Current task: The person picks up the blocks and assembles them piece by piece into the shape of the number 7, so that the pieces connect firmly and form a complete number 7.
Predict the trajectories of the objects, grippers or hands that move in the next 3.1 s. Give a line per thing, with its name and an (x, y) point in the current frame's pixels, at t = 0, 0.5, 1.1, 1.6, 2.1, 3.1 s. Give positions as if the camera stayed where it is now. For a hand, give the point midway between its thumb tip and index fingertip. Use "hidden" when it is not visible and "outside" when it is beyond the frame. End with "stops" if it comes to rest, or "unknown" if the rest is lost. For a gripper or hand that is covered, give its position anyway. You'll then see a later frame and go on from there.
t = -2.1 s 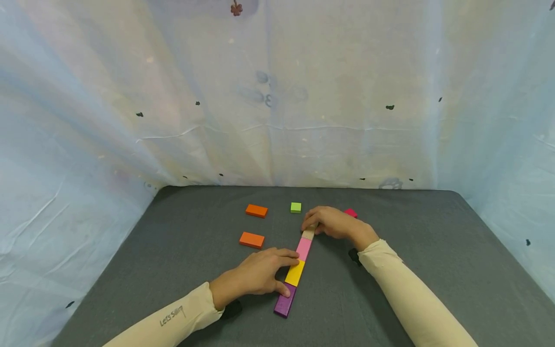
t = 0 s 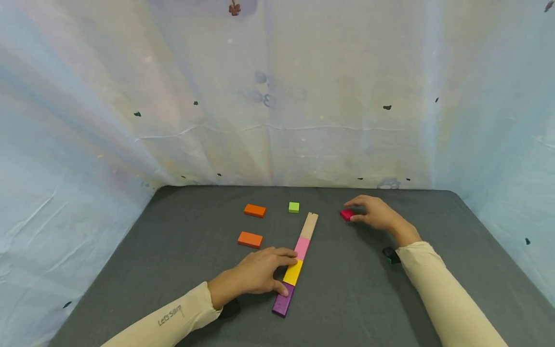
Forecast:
small red block: (347, 214) (347, 214) (346, 216) (346, 215) (346, 216) (335, 213)

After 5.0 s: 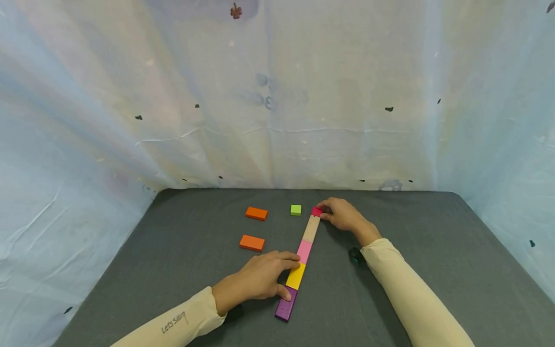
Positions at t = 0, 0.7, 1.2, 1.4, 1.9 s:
right hand: (316, 213) (315, 212) (315, 218) (315, 231) (314, 230)

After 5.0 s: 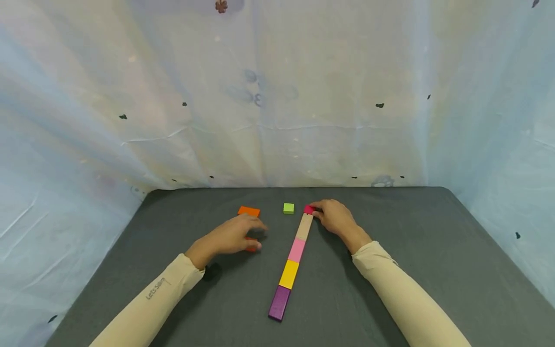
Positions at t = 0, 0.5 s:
left hand: (259, 240) (244, 244)

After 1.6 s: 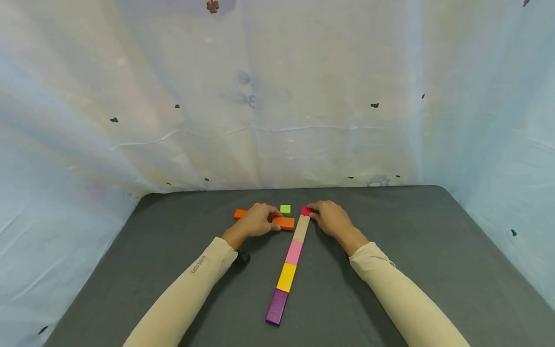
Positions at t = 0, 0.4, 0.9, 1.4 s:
orange rectangular block: (283, 223) (285, 219) (284, 213) (284, 210)
left hand: (278, 225) (280, 220) (280, 214) (280, 211)

